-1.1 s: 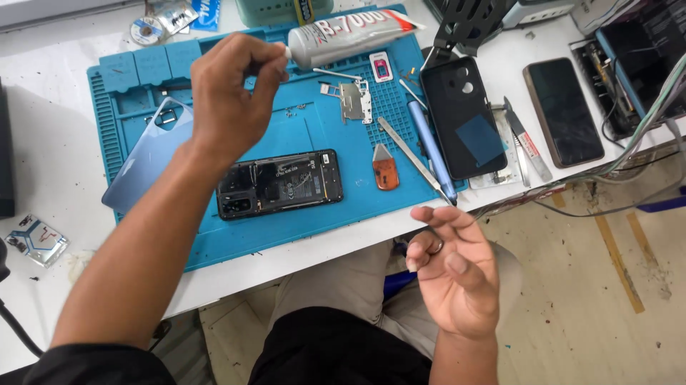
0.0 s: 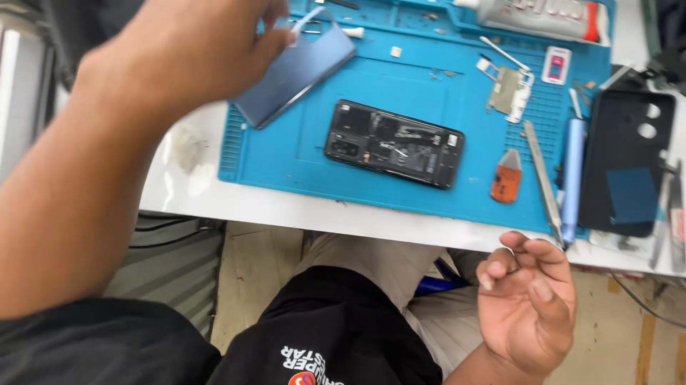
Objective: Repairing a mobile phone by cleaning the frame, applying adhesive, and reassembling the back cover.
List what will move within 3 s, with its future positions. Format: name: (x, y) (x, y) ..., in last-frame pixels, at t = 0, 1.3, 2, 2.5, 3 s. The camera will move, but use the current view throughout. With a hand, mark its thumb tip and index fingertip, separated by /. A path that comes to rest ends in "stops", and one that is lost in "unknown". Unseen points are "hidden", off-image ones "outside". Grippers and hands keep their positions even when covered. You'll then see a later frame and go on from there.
blue phone back cover: hidden (490, 167) (371, 129) (373, 128) (378, 132)
right hand: (534, 285)/(528, 246) (458, 242)/(505, 175) (414, 178)/(392, 129) stops

